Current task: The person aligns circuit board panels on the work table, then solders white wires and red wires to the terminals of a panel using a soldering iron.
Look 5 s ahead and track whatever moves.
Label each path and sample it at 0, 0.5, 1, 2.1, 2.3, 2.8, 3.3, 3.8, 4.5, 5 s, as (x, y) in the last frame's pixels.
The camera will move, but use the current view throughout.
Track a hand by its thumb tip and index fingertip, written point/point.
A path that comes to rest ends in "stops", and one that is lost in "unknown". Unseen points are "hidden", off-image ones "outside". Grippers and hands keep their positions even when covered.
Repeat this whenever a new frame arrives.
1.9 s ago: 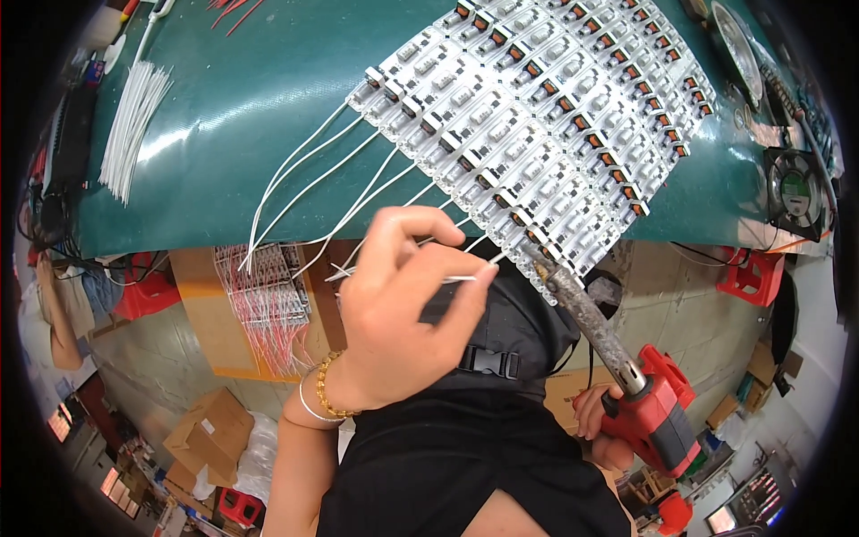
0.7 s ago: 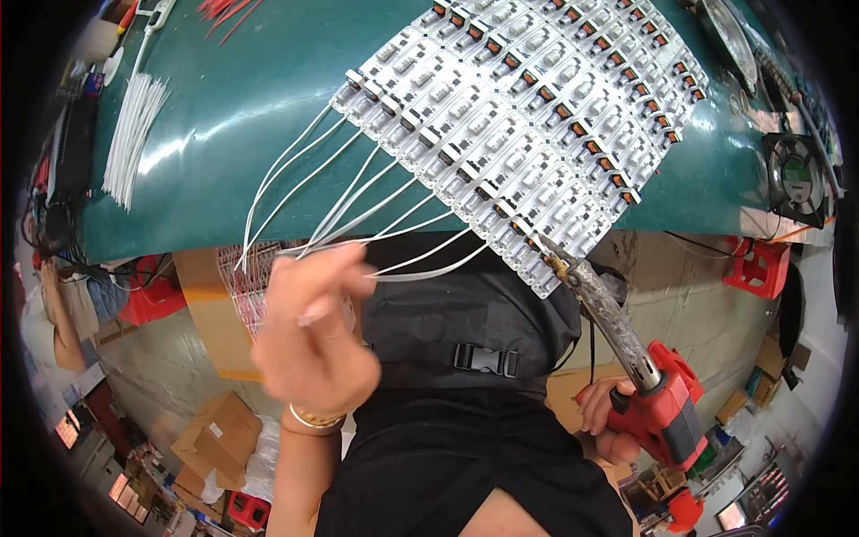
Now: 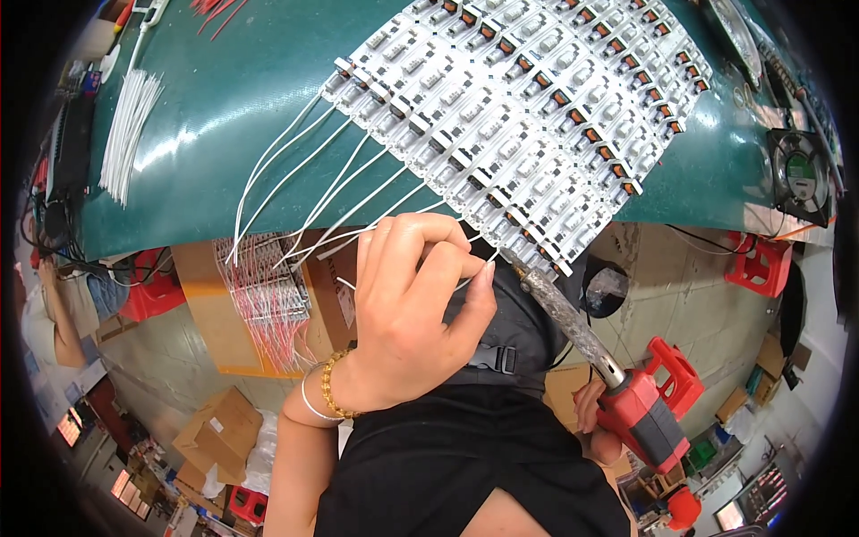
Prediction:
red soldering gun: (613, 377) (621, 380) (677, 314) (658, 380) (631, 396) (623, 396) (641, 399) (613, 395) (658, 369) (660, 312)
few white wires: (463, 283) (463, 282) (446, 294) hidden hidden hidden hidden hidden hidden hidden
few white wires: hidden hidden hidden (457, 290) (463, 304) (463, 303) (479, 305) (503, 302) (444, 317) (444, 317)
left hand: (476, 273)/(468, 271) (474, 271)/(469, 266) (158, 138)/(143, 122) (437, 289)/(423, 289) (459, 302)/(450, 310) (456, 300)/(449, 307) (467, 308)/(457, 310) (487, 307)/(483, 308) (263, 284)/(248, 285) outside
right hand: (592, 460)/(593, 410) (588, 459)/(601, 399) (651, 401)/(642, 317) (624, 465)/(623, 373) (612, 466)/(598, 437) (578, 475)/(594, 414) (614, 475)/(597, 433) (593, 468)/(602, 414) (643, 453)/(635, 373) (644, 420)/(638, 334)

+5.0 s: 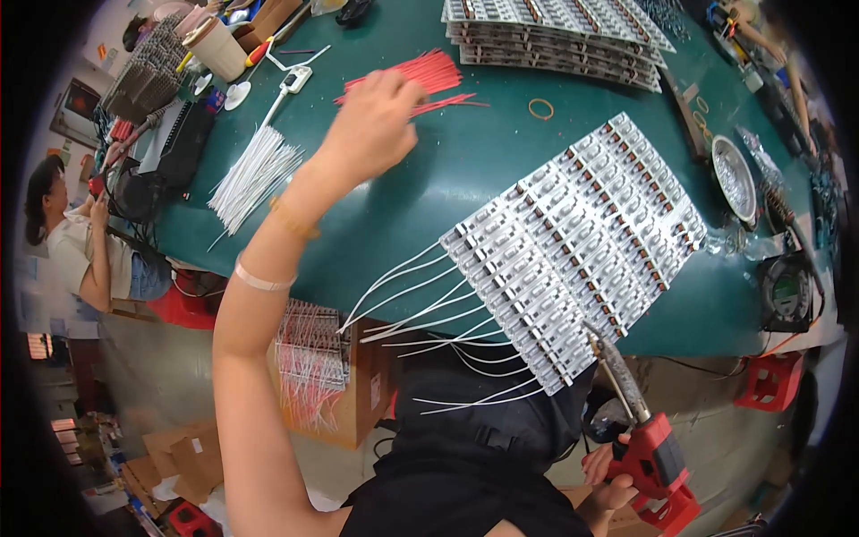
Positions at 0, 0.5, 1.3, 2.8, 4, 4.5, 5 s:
red soldering gun: (642, 419) (651, 403) (647, 381) (577, 371) (594, 391) (578, 390) (581, 398)
bunch of red wires: hidden (424, 100) (384, 65) (395, 284) (395, 283) (408, 296) (409, 295)
left hand: (400, 119)/(411, 97) (415, 114)/(424, 101) (392, 58)/(400, 64) (432, 267)/(425, 265) (432, 269)/(425, 266) (442, 282)/(437, 277) (442, 279)/(436, 276)
right hand: (620, 500)/(623, 436) (637, 467)/(634, 418) (616, 420)/(621, 369) (571, 456)/(550, 412) (580, 481)/(577, 395) (569, 474)/(554, 408) (553, 489)/(548, 445)

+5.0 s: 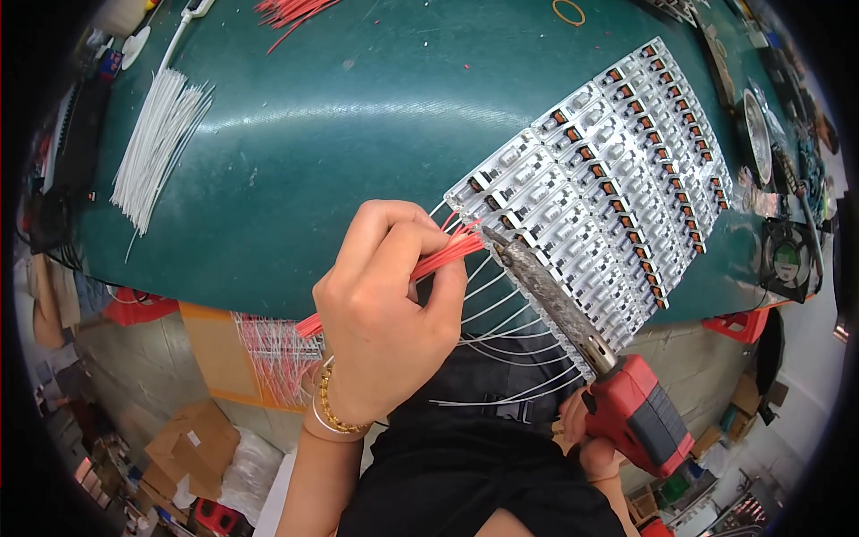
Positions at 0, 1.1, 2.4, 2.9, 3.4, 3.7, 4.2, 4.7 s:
red soldering gun: (605, 367) (615, 381) (621, 393) (615, 395) (615, 394) (621, 386) (623, 406) (619, 402)
bunch of red wires: (400, 279) (411, 301) (427, 304) (438, 317) (436, 312) (448, 315) (456, 328) (456, 330)
left hand: (444, 248)/(437, 248) (445, 281)/(445, 274) (462, 283)/(455, 286) (480, 297)/(476, 295) (473, 295)/(472, 295) (461, 289)/(475, 275) (488, 313)/(488, 308) (483, 317)/(489, 311)
right hand: (591, 474)/(570, 414) (604, 466)/(589, 393) (607, 468)/(581, 408) (590, 482)/(577, 441) (584, 457)/(579, 442) (615, 474)/(596, 391) (618, 481)/(590, 419) (580, 461)/(581, 450)

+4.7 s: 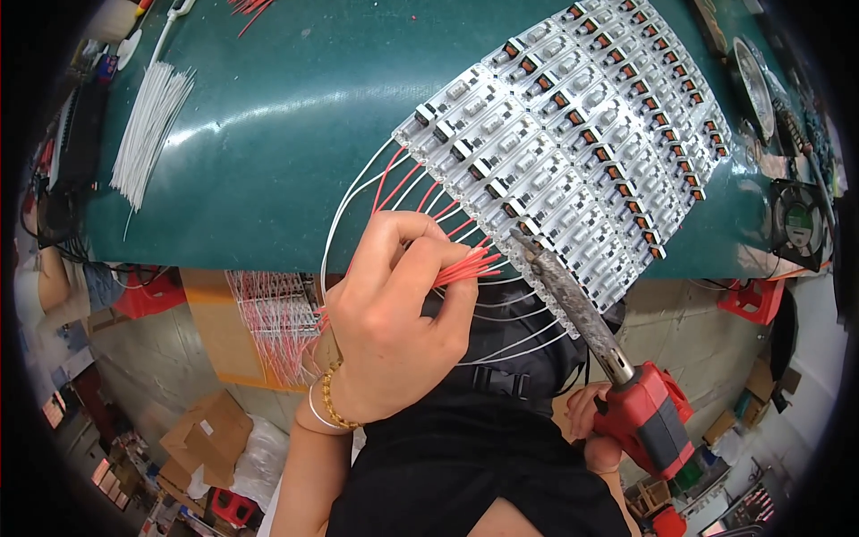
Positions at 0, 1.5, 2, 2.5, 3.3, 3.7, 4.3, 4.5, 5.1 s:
red soldering gun: (621, 373) (619, 380) (616, 377) (635, 379) (617, 381) (627, 392) (618, 394) (620, 397) (642, 397)
bunch of red wires: (423, 279) (436, 284) (438, 281) (412, 273) (456, 298) (457, 299) (472, 313) (473, 313) (466, 306)
left hand: (453, 266)/(456, 257) (471, 272)/(469, 266) (470, 270)/(468, 264) (436, 259)/(438, 252) (489, 277)/(478, 280) (494, 278)/(480, 282) (509, 296)/(497, 300) (507, 294)/(496, 299) (494, 292)/(492, 284)
right hand: (577, 439)/(580, 427) (594, 456)/(583, 429) (583, 454)/(577, 427) (620, 463)/(589, 437) (590, 456)/(578, 433) (595, 467)/(587, 436) (591, 477)/(590, 430) (591, 475)/(596, 428) (630, 473)/(600, 445)

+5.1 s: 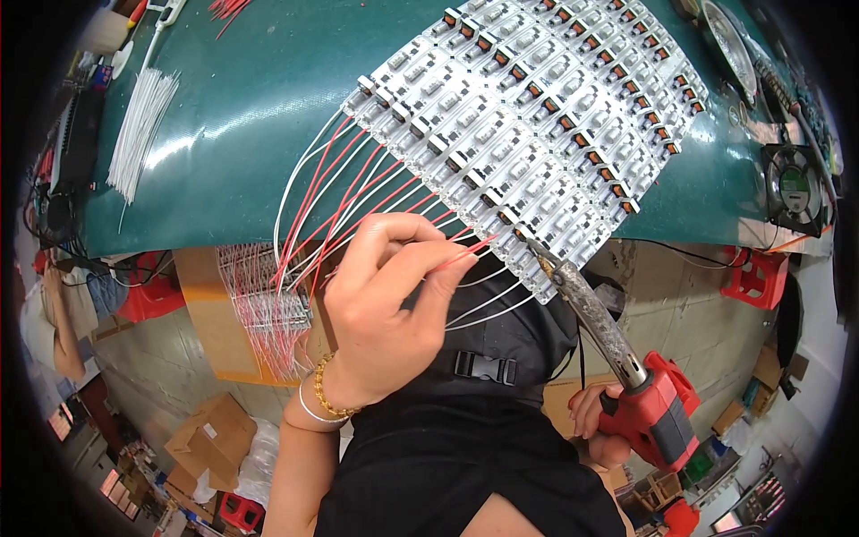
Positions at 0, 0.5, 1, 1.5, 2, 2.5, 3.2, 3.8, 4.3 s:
red soldering gun: (634, 377) (621, 385) (617, 386) (633, 389) (612, 390) (627, 393) (609, 396) (630, 398) (649, 399)
bunch of red wires: (427, 274) (438, 295) (441, 293) (446, 292) (461, 310) (456, 313) (469, 323) (470, 320) (459, 330)
left hand: (456, 259)/(452, 249) (468, 279)/(462, 276) (469, 278)/(464, 275) (463, 275)/(463, 268) (483, 288)/(482, 283) (478, 291)/(473, 286) (488, 300)/(488, 300) (491, 301)/(487, 296) (397, 305)/(415, 298)
right hand: (623, 461)/(590, 431) (612, 471)/(590, 432) (588, 475)/(597, 411) (614, 472)/(591, 431) (588, 471)/(585, 426) (593, 472)/(599, 410) (581, 487)/(583, 427) (611, 471)/(595, 431) (630, 471)/(624, 389)

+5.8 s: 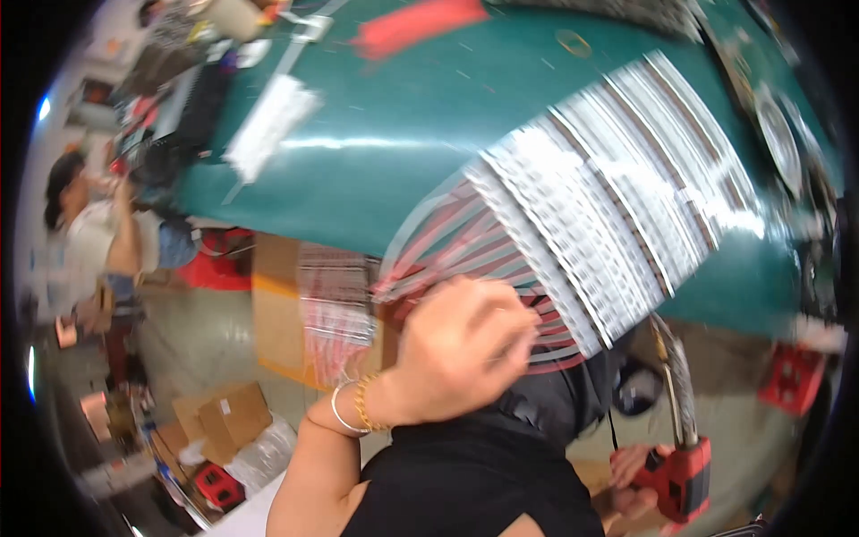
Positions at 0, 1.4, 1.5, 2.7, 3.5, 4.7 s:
red soldering gun: (687, 440) (699, 295) (699, 286) (674, 296) (693, 300) (679, 304)
bunch of red wires: hidden (463, 145) (469, 160) (478, 166) (485, 181) (485, 177)
left hand: (526, 334)/(525, 328) (497, 136)/(478, 135) (510, 156)/(490, 155) (513, 163)/(498, 161) (526, 172)/(513, 165) (521, 169)/(513, 163)
right hand: (639, 522)/(658, 446) (684, 385)/(674, 344) (680, 381)/(660, 381) (665, 381)/(648, 344) (689, 398)/(670, 328) (678, 398)/(661, 328)

